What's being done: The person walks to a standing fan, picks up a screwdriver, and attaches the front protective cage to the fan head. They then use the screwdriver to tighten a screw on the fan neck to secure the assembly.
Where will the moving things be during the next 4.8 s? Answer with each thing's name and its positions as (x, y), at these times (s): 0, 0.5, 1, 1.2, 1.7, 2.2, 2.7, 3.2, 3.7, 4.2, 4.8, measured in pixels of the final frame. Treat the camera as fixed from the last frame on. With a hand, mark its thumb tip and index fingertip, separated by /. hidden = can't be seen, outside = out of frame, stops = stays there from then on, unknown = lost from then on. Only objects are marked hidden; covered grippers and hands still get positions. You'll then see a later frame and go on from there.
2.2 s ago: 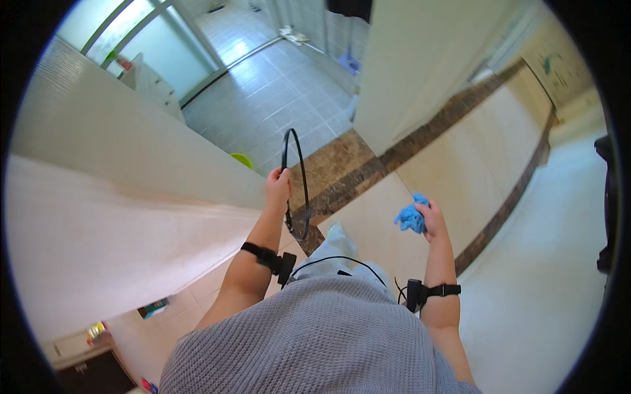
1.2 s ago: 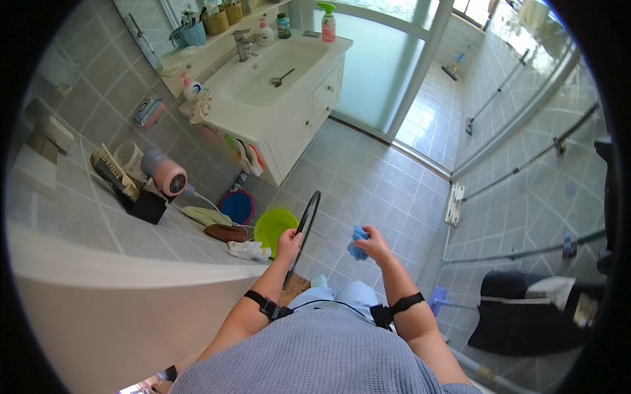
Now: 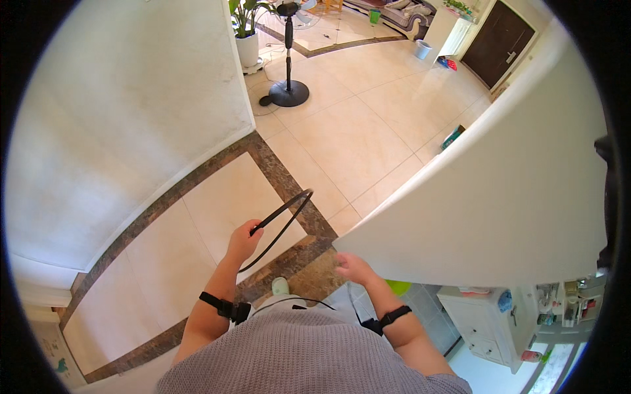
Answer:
black fan guard ring: (276, 227) (273, 151) (291, 100) (301, 91) (320, 80) (334, 61) (332, 47) (322, 31) (308, 31) (305, 49) (322, 32)
blue-handled screwdriver: hidden hidden hidden hidden hidden (324, 37) (324, 37) (324, 37) (324, 37) (324, 41) (322, 23)
left hand: (262, 231)/(260, 226) (264, 156)/(265, 152) (276, 101)/(276, 101) (285, 93)/(285, 93) (310, 78)/(309, 79) (329, 62)/(327, 63) (329, 47)/(327, 49) (319, 30)/(318, 31) (314, 28)/(313, 29) (311, 38)/(310, 39) (331, 30)/(330, 32)
right hand: (337, 269)/(336, 256) (289, 149)/(290, 136) (300, 100)/(303, 101) (311, 96)/(314, 97) (329, 83)/(331, 85) (374, 70)/(377, 73) (383, 51)/(385, 53) (367, 32)/(368, 35) (333, 33)/(333, 35) (327, 46)/(327, 47) (332, 24)/(328, 28)

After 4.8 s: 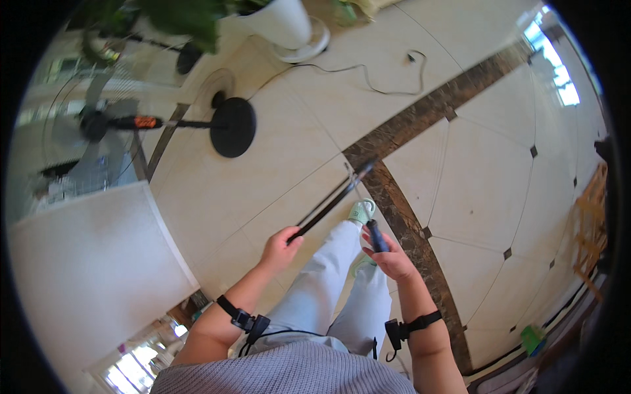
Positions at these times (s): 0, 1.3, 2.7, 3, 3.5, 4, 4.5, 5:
black fan guard ring: (325, 205) (275, 148) (247, 195) (275, 199) (305, 214) (310, 222) (303, 227) (281, 212)
blue-handled screwdriver: (369, 217) (196, 130) (224, 175) (278, 177) (319, 200) (333, 211) (305, 227) (266, 199)
black standing fan: (144, 122) (146, 143) (201, 205) (237, 185) (266, 183) (280, 189) (249, 178) (249, 178)
front wire fan cage: (218, 99) (218, 99) (218, 99) (218, 99) (218, 99) (218, 99) (216, 106) (187, 116)
left hand: (301, 240)/(300, 231) (73, 208)/(79, 202) (137, 258)/(142, 256) (168, 214)/(174, 214) (207, 192)/(212, 194) (192, 151)/(192, 142) (201, 128)/(201, 126) (154, 130)/(155, 126)
right hand: (374, 256)/(368, 234) (215, 155)/(223, 150) (235, 173)/(236, 175) (287, 174)/(290, 179) (328, 195)/(331, 201) (341, 208)/(342, 214) (320, 231)/(318, 236) (281, 218)/(288, 220)

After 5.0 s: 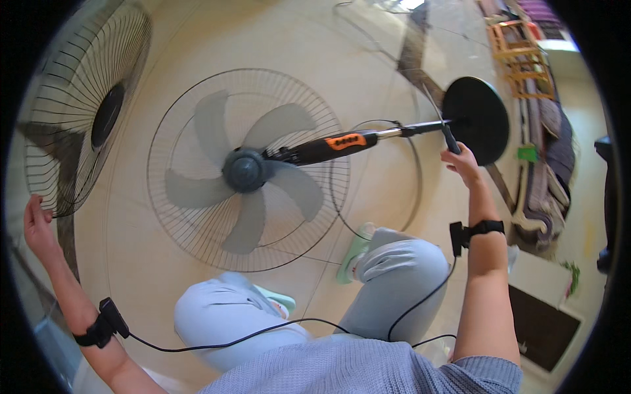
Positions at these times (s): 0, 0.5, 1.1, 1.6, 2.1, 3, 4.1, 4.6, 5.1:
blue-handled screwdriver: (445, 126) (395, 186) hidden hidden (392, 177) stops
front wire fan cage: (104, 115) (88, 161) (178, 124) (203, 153) (232, 153) (233, 154) (231, 162) (212, 167) (218, 161)
right hand: (441, 155)/(446, 153) (395, 203)/(403, 194) (313, 113)/(311, 98) (301, 137)/(312, 113) (333, 141)/(342, 112) (331, 135)/(335, 106) (334, 130)/(336, 112) (342, 128)/(335, 126) (331, 129)/(326, 109)

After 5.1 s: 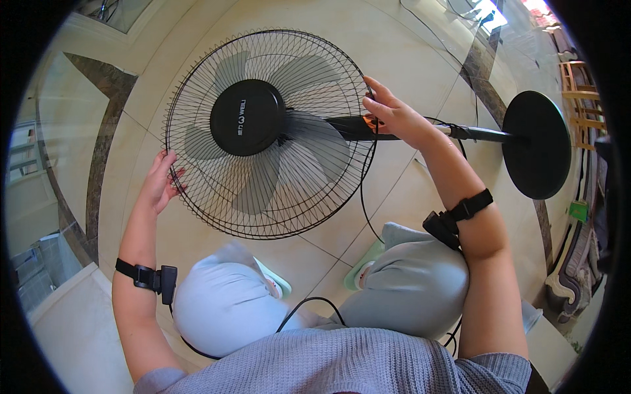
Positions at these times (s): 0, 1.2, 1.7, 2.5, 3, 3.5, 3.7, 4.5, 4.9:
black standing fan: (379, 126) (379, 126) (379, 126) (379, 126) (379, 126) (356, 110) (356, 110) (354, 122) (353, 122)
front wire fan cage: (248, 118) (255, 119) (232, 111) (226, 106) (224, 99) (210, 92) (213, 83) (210, 90) (209, 82)
left hand: (170, 150)/(172, 149) (179, 154)/(177, 155) (161, 145)/(163, 143) (157, 148)/(152, 140) (156, 154)/(149, 144) (157, 156)/(162, 157) (161, 152)/(160, 149) (165, 138)/(171, 150) (140, 140)/(152, 150)
right hand: (364, 100)/(366, 84) (358, 97)/(368, 74) (341, 102)/(352, 70) (330, 80)/(335, 52) (320, 69)/(329, 46) (417, 130)/(420, 116) (414, 126)/(420, 122) (406, 138)/(413, 132) (415, 223)/(416, 210)

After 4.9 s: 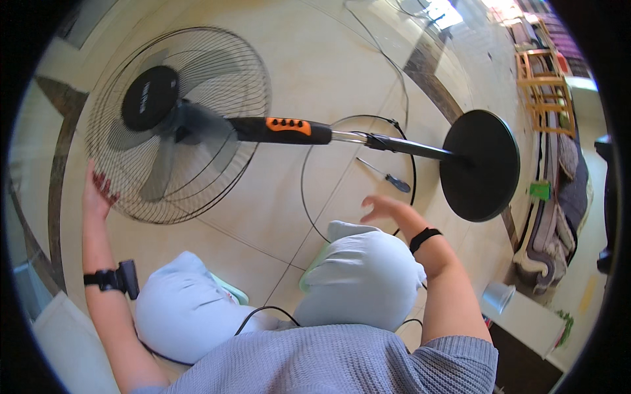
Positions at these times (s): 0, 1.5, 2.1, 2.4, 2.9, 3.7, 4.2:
black fan guard ring: (359, 180) (394, 228) (396, 58) (174, 74) (160, 128) (171, 132) (132, 152)
front wire fan cage: (152, 99) (150, 115) (162, 109) (168, 108) (151, 118) stops
left hand: (92, 160)/(104, 170) (99, 170)/(109, 171) (108, 158)/(113, 156) (94, 161)/(116, 152) (103, 190)/(103, 183) (141, 244)/(164, 225) (110, 247)/(117, 231)
right hand: (363, 221)/(363, 208) (436, 187)/(432, 181) (544, 28)/(532, 27) outside/(271, 2) (231, 36)/(238, 44) (209, 47)/(211, 55) (166, 46)/(173, 55)

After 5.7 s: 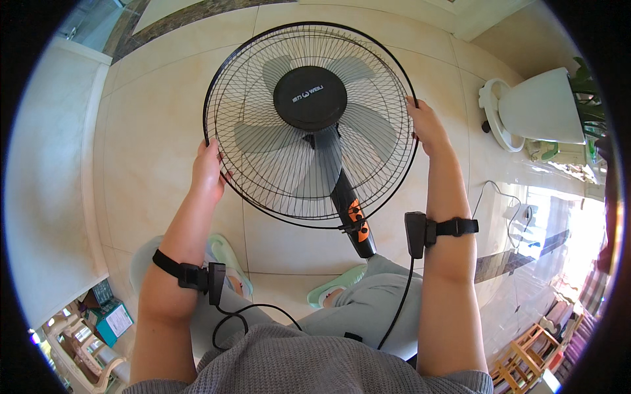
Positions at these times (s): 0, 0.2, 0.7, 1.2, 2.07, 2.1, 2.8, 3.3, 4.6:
left hand: (214, 138)/(219, 136) (217, 138)/(223, 133) (226, 141)/(229, 136) (229, 143)/(232, 137) (219, 148)/(220, 141) (220, 149)/(220, 141) (221, 145)/(223, 136) (219, 144)/(220, 137) (208, 135)/(212, 129)

